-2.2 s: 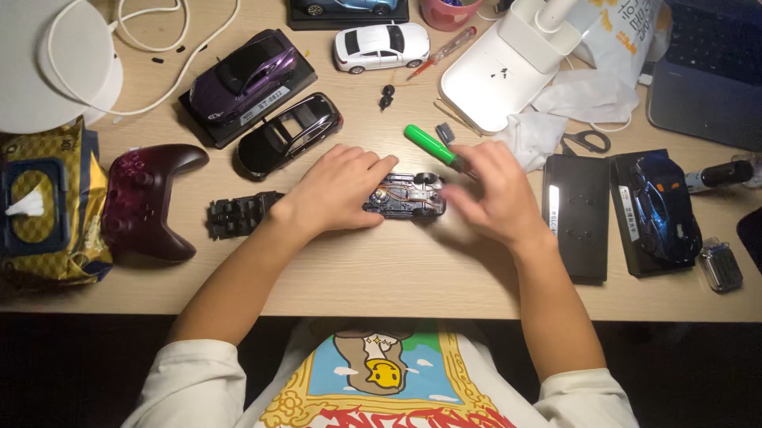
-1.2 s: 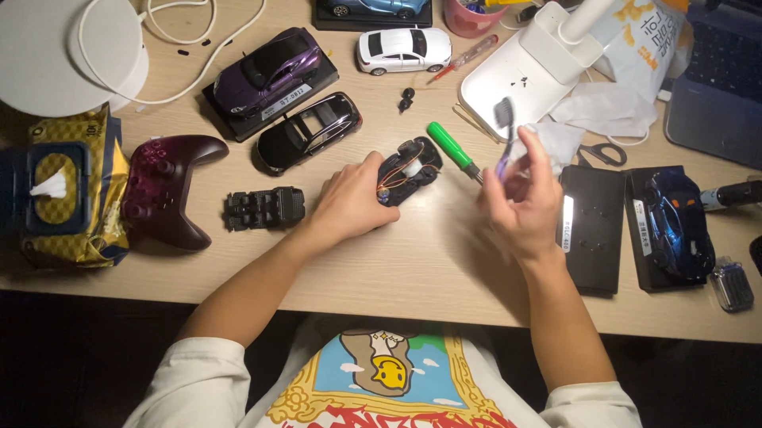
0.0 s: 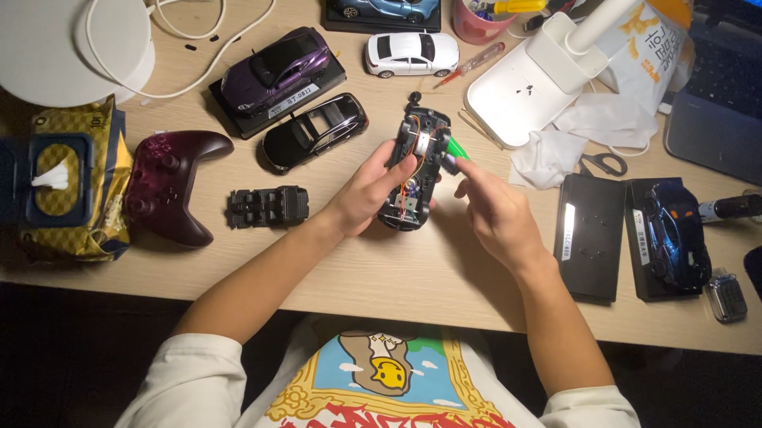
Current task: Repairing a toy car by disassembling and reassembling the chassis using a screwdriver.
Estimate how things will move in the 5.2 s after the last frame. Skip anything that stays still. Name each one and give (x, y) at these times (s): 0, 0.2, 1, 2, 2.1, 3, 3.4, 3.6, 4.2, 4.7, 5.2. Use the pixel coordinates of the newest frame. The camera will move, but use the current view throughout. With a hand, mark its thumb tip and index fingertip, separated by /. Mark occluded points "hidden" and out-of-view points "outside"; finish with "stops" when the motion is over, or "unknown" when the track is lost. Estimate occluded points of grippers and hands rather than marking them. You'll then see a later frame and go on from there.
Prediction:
black toy car chassis with wires: (414, 169) (415, 175) (413, 179) (417, 184) (419, 187) (423, 198) stops
purple and gray toothbrush: (480, 197) (473, 197) (472, 216) (476, 202) (474, 205) (471, 209) (473, 207) (471, 208) (469, 211) (474, 210) (475, 209)
left hand: (414, 156)/(424, 150) (414, 158)/(427, 158) (412, 159)/(422, 158) (409, 163)/(430, 176) (412, 164)/(434, 177) (413, 170)/(440, 178) (414, 172)/(441, 182) (413, 174)/(441, 184) (418, 175)/(445, 187) (418, 182)/(443, 194) (418, 175)/(445, 196)
right hand: (472, 187)/(456, 158) (465, 197)/(442, 176) (459, 214)/(428, 201) (459, 200)/(446, 187) (457, 203)/(443, 193) (449, 202)/(445, 204) (451, 207)/(446, 204) (450, 210)/(445, 205) (450, 210)/(446, 209) (454, 203)/(449, 206) (456, 203)/(448, 190)

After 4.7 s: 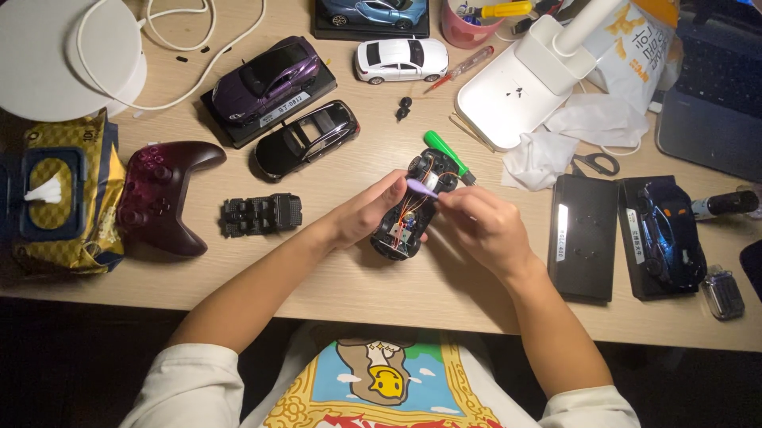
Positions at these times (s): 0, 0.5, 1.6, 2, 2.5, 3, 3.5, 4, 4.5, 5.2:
black toy car chassis with wires: (413, 204) (412, 203) (412, 202) (410, 201) (404, 196) (401, 198) (403, 209) (397, 194) (406, 204) (408, 204)
purple and gray toothbrush: (464, 212) (465, 211) (453, 225) (461, 215) (486, 195) (487, 195) (484, 200) (490, 195) (497, 197) (487, 202)
left hand: (404, 185)/(433, 197) (404, 178)/(434, 199) (413, 177)/(428, 179) (401, 175)/(436, 193) (394, 151)/(425, 183) (397, 163)/(419, 190) (394, 181)/(407, 206) (380, 159)/(408, 178) (395, 180)/(408, 189) (420, 204)/(409, 193)
right hand: (444, 205)/(439, 208) (446, 206)/(437, 192) (431, 222)/(419, 214) (445, 214)/(434, 197) (470, 185)/(466, 166) (470, 184)/(464, 166) (469, 190)/(458, 174) (478, 181)/(469, 165) (469, 180)/(464, 177) (463, 188)/(463, 196)

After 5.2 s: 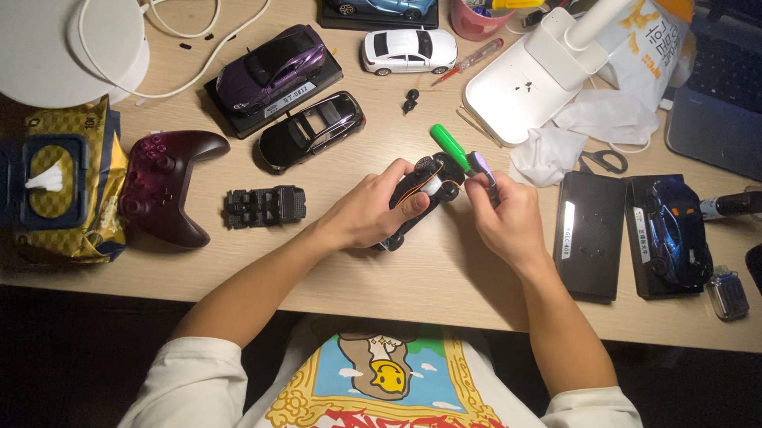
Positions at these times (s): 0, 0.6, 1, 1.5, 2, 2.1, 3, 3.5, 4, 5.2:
black toy car chassis with wires: (417, 200) (414, 196) (410, 195) (400, 209) (393, 203) stops
purple and gray toothbrush: (495, 199) (507, 192) (512, 193) (506, 190) (495, 185) (481, 189) (490, 200) stops
black toy car seat insert: (265, 206) (265, 206) (265, 206) (265, 206) (265, 206) (265, 206) (265, 206) (279, 204) (408, 192) (402, 197)
left hand: (429, 200)/(416, 188) (424, 193)/(411, 186) (415, 179)/(407, 184) (427, 189)/(400, 189) (418, 242)/(395, 179) (404, 243)/(393, 177) (363, 204)/(344, 165) (286, 226)/(286, 183) (400, 218)/(399, 168) (384, 219)/(389, 181)
right hand: (471, 184)/(471, 193) (485, 176)/(480, 185) (495, 171)/(490, 208) (487, 167)/(476, 202) (485, 171)/(486, 169) (473, 186)/(471, 174) (468, 181)/(472, 169) (445, 206)/(439, 177) (428, 227)/(440, 158) (410, 224)/(415, 164)

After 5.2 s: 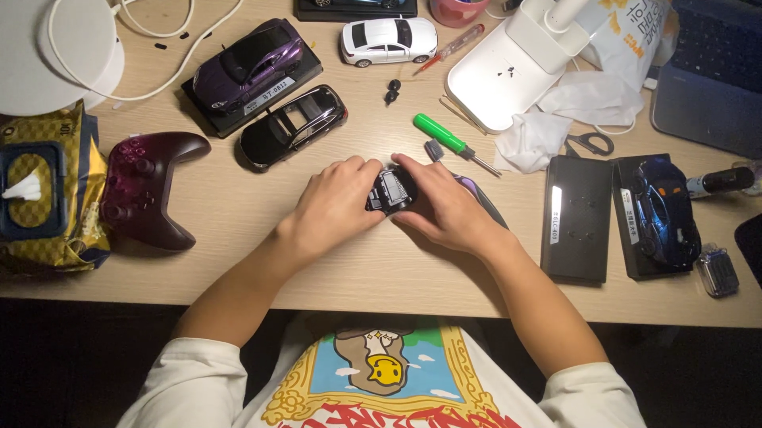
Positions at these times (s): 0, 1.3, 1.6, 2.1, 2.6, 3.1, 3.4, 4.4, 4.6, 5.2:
black toy car chassis with wires: (383, 195) (375, 203) (377, 203) (378, 202) (376, 203) (389, 199) (390, 161) (393, 179) (394, 171) (392, 170)
black toy car seat insert: (385, 190) (384, 197) (384, 198) (386, 196) (384, 195) (395, 179) (391, 140) (394, 161) (395, 151) (392, 152)
left hand: (371, 213)/(375, 175) (360, 226)/(358, 179) (368, 231)/(358, 186) (373, 228)/(362, 184) (377, 209)/(365, 178) (382, 189)/(388, 187) (383, 165)/(383, 152) (380, 163)/(379, 168) (379, 154)/(381, 156) (388, 182)/(380, 161)
right hand: (397, 217)/(398, 156) (402, 214)/(401, 170) (405, 214)/(404, 168) (413, 209)/(407, 168) (409, 203)/(410, 158) (424, 164)/(429, 138) (425, 149)/(434, 122) (410, 164)/(405, 161) (414, 159)/(407, 156) (399, 175)/(398, 154)

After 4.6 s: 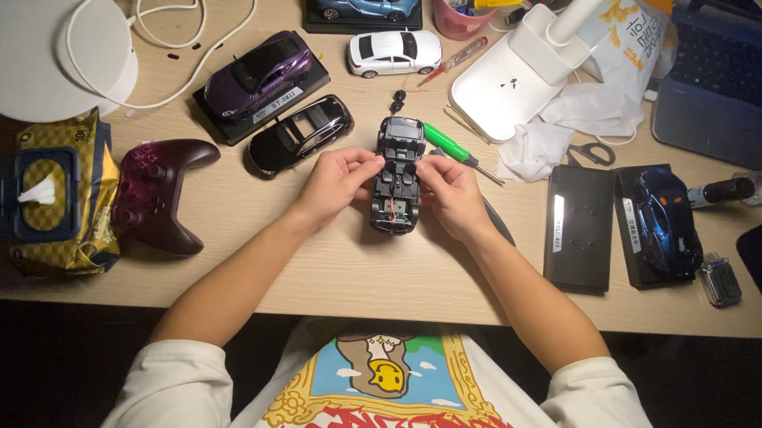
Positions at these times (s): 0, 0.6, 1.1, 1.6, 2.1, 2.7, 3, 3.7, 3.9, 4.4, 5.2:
black toy car chassis with wires: (398, 177) (396, 176) (395, 181) (396, 181) (397, 187) (397, 195) (399, 200) (395, 201) (396, 201) (393, 218) (396, 190)
black toy car seat insert: (399, 158) (397, 158) (397, 163) (398, 163) (399, 170) (398, 178) (397, 184) (394, 185) (394, 185) (388, 203) (396, 173)
left hand: (383, 161)/(385, 163) (392, 188)/(384, 168) (388, 184)/(380, 172) (384, 162)/(384, 169) (384, 168)/(381, 177) (389, 176)/(379, 185) (382, 160)/(374, 151) (388, 178)/(386, 167) (381, 166)/(381, 138) (381, 177)/(374, 163) (386, 172)/(390, 148)
right hand: (417, 166)/(410, 163) (403, 181)/(402, 161) (401, 186)/(403, 164) (416, 171)/(409, 168) (420, 170)/(412, 175) (412, 177)/(410, 184) (408, 179)/(407, 181) (410, 183)/(407, 184) (407, 182)/(404, 181) (397, 201)/(397, 196) (418, 170)/(410, 172)

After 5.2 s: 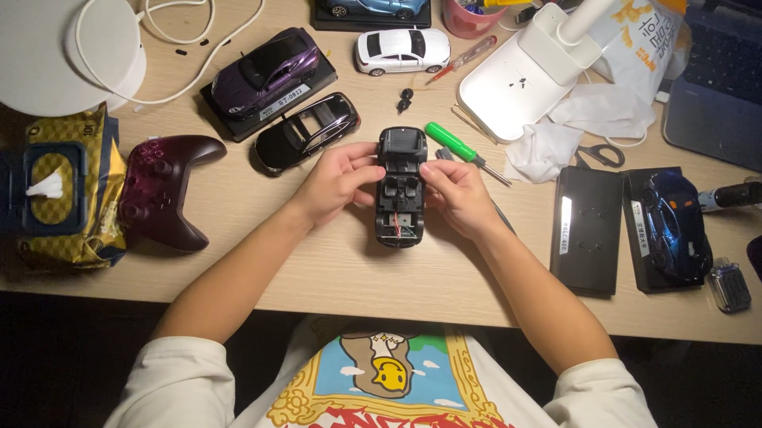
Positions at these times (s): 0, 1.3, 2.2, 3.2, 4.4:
black toy car chassis with wires: (400, 189) (390, 197) (397, 174) (379, 196) (381, 203)
black toy car seat insert: (401, 171) (391, 180) (403, 158) (391, 195) (393, 196)
glossy black toy car body: (306, 132) (306, 132) (306, 132) (306, 132) (326, 127)
left hand: (390, 171)/(396, 146) (382, 156)/(385, 162) (392, 181)/(370, 147) (371, 223)/(391, 148) (348, 145)/(327, 98)
right hand: (423, 168)/(415, 171) (410, 181)/(403, 178) (421, 165)/(417, 164) (425, 184)/(442, 148) (452, 156)/(445, 165)

